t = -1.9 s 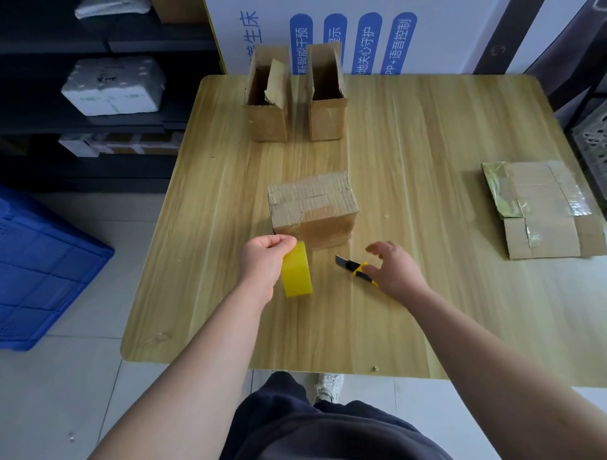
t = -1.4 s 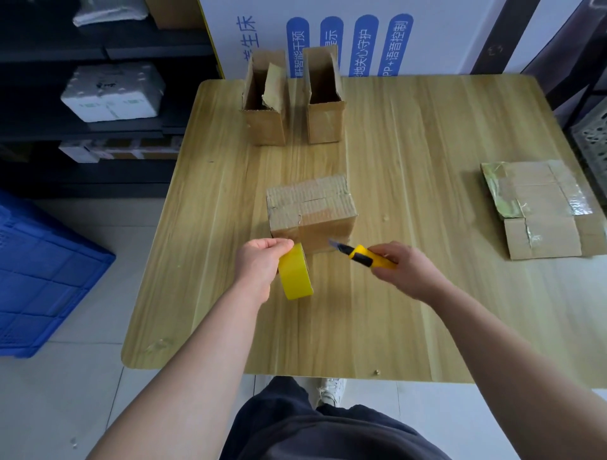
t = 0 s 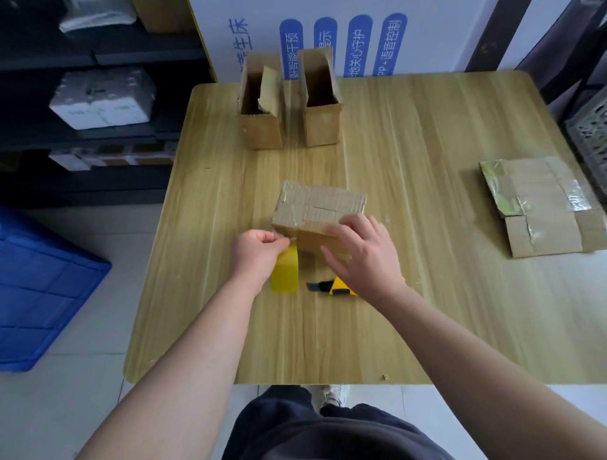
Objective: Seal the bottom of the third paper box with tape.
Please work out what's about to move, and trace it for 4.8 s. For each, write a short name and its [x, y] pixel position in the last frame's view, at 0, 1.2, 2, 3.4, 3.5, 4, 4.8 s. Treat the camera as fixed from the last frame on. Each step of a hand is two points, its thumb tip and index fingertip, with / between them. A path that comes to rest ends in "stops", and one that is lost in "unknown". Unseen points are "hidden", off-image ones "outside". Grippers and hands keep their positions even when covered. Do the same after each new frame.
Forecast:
small brown cardboard box: [319, 217] [319, 214] [320, 220] [331, 214] [331, 199] [325, 194] [334, 210]
yellow tape roll: [285, 268] [233, 263] [245, 292] stops
left hand: [290, 237]/[284, 240] [228, 260]/[237, 238] [307, 232]/[293, 199] [286, 185]/[292, 181] [282, 172]/[292, 177] [283, 183]/[286, 174] [302, 213]/[296, 223]
right hand: [326, 243]/[330, 232] [315, 226]/[311, 201] [323, 232]/[313, 209] [374, 183]/[368, 198] [368, 182]/[372, 190] [362, 187]/[358, 189] [350, 229]/[339, 219]

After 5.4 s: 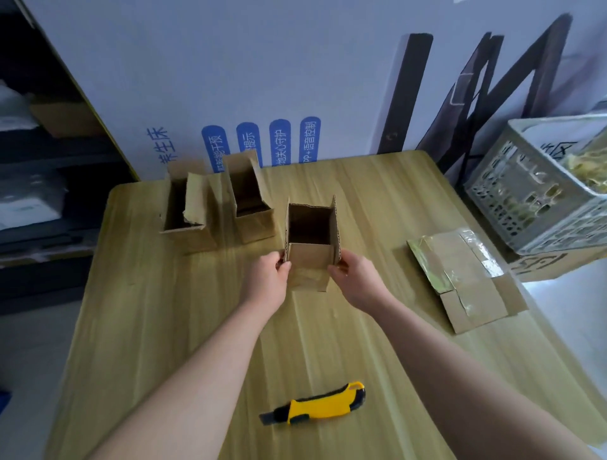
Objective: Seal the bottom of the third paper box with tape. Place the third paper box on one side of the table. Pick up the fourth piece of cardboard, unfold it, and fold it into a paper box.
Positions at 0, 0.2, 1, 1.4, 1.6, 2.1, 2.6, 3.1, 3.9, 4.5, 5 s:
small brown cardboard box: [311, 245] [315, 218] [306, 195] stops
brown cardboard carton with old tape: [466, 278] [466, 278] [466, 278] [466, 278] [466, 278] [466, 278] [466, 278] [466, 278] [466, 278] [463, 282] [454, 287]
left hand: [287, 260]/[284, 272] [294, 232]/[292, 245] [288, 206]/[291, 215] [307, 218]/[297, 216] [331, 245]/[323, 242] [464, 367]/[440, 343] outside/[573, 359] [599, 317]/[564, 313] [503, 260]/[487, 268] [500, 308]/[478, 317] [492, 295]/[467, 320]
right hand: [333, 265]/[329, 266] [337, 232]/[333, 232] [327, 206]/[327, 209] [336, 220]/[335, 204] [354, 245]/[353, 223] [490, 386]/[491, 339] outside outside [523, 236]/[499, 223] [491, 241]/[472, 236] [469, 260]/[437, 235]

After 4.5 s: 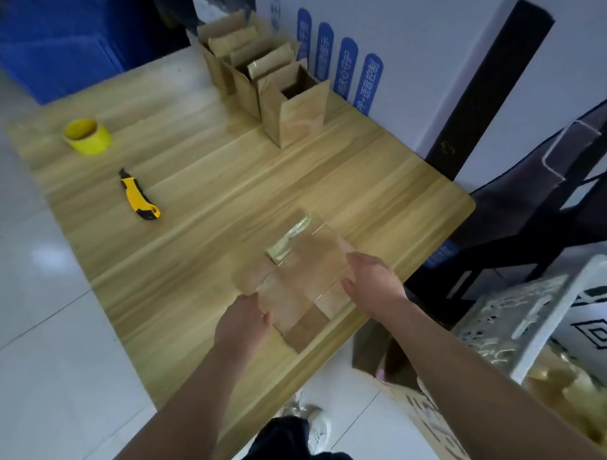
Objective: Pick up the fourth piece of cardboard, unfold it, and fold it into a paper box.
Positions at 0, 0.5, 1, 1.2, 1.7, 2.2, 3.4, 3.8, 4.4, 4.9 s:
brown cardboard carton with old tape: [299, 280] [300, 285] [258, 281] [215, 277] [35, 303] [9, 242] [98, 137] [140, 121] [132, 107] [137, 112]
left hand: [268, 306]/[257, 294] [291, 305]/[253, 288] [244, 309]/[180, 282] [190, 313]/[116, 286] outside outside [39, 111]/[54, 98] [90, 92]/[102, 85] [87, 53]/[98, 81] [108, 53]/[107, 72]
right hand: [345, 274]/[348, 259] [329, 280]/[341, 238] [291, 273]/[305, 217] [247, 270]/[262, 205] [47, 306]/[98, 236] outside/[61, 209] [72, 134]/[116, 142] [118, 115]/[162, 122] [126, 85]/[132, 108] [127, 87]/[160, 112]

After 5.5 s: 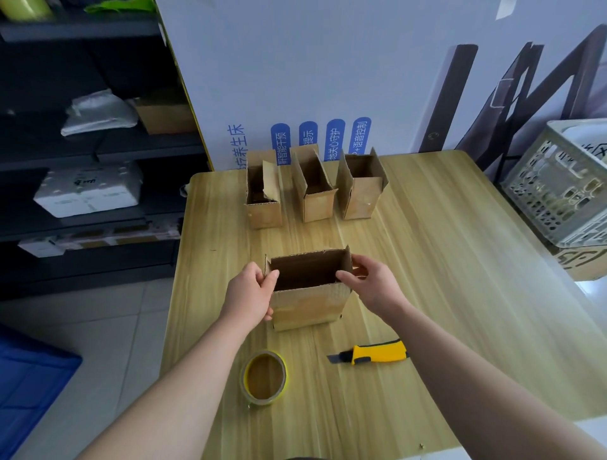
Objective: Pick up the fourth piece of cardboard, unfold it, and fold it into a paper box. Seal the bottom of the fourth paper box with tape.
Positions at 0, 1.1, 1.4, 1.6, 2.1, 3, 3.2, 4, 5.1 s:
yellow tape roll: [264, 377] [264, 377] [264, 377] [264, 377] [264, 377] [264, 377] [269, 373] [288, 277] [309, 270]
brown cardboard carton with old tape: [308, 287] [307, 285] [307, 287] [307, 287] [307, 291] [305, 293] [306, 293] [307, 302] [309, 298]
left hand: [272, 270]/[261, 285] [292, 287]/[275, 249] [283, 299]/[279, 276] [279, 291]/[265, 265] [279, 293]/[284, 273] [278, 379]/[255, 329] [283, 404]/[266, 341] [293, 308]/[274, 254] [305, 276]/[296, 257]
right hand: [339, 270]/[344, 257] [339, 285]/[332, 274] [340, 287]/[337, 280] [341, 281]/[344, 266] [339, 285]/[335, 266] [328, 293]/[319, 275] [328, 294]/[318, 275] [327, 295]/[318, 278] [318, 280]/[313, 266]

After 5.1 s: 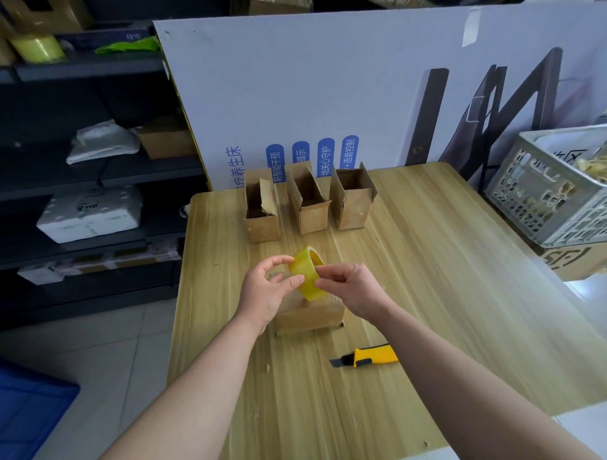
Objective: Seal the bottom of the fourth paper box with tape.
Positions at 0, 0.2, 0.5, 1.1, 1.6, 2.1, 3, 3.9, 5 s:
yellow tape roll: [308, 273] [303, 272] [304, 271] [311, 270] [314, 267] [311, 269] [309, 265] [307, 272] [285, 276]
left hand: [304, 278]/[295, 262] [301, 276]/[295, 273] [293, 273]/[290, 274] [283, 272]/[281, 272] [286, 271]/[284, 267] [274, 261]/[277, 255] [285, 270]/[285, 269] [261, 282]/[260, 283] [268, 288]/[272, 296]
right hand: [317, 282]/[311, 270] [313, 280]/[307, 269] [313, 288]/[309, 276] [313, 268]/[309, 256] [315, 264]/[308, 256] [312, 265]/[306, 257] [305, 262]/[314, 259] [300, 258]/[301, 265] [281, 267]/[283, 270]

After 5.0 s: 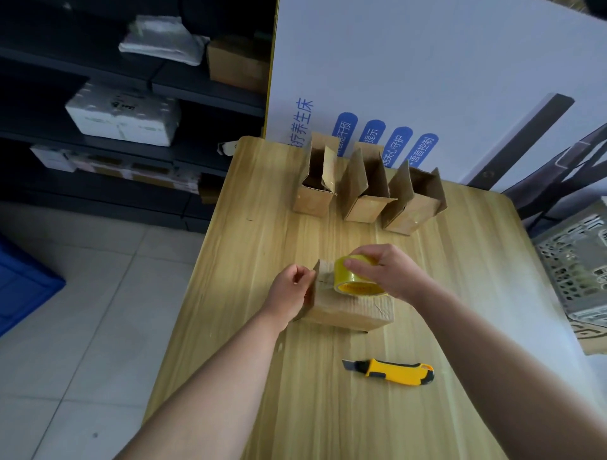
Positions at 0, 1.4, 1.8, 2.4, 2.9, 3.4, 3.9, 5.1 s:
yellow tape roll: [358, 275] [390, 279] [436, 297] [404, 312] [363, 320] [358, 333] [355, 328] [359, 334]
brown cardboard carton with old tape: [347, 300] [348, 298] [354, 298] [342, 295] [332, 279] [319, 275] [321, 272] [326, 277]
left hand: [312, 270]/[312, 280] [334, 311]/[330, 254] [335, 312]/[335, 255] [315, 311]/[324, 256] [329, 264]/[321, 238] [326, 282]/[315, 250] [335, 294]/[331, 276] [354, 319]/[330, 278]
right hand: [345, 259]/[343, 261] [370, 255]/[387, 269] [407, 275]/[422, 284] [381, 290]/[397, 306] [356, 292]/[368, 315] [354, 309]/[374, 329] [355, 328]/[372, 339] [361, 332]/[377, 345]

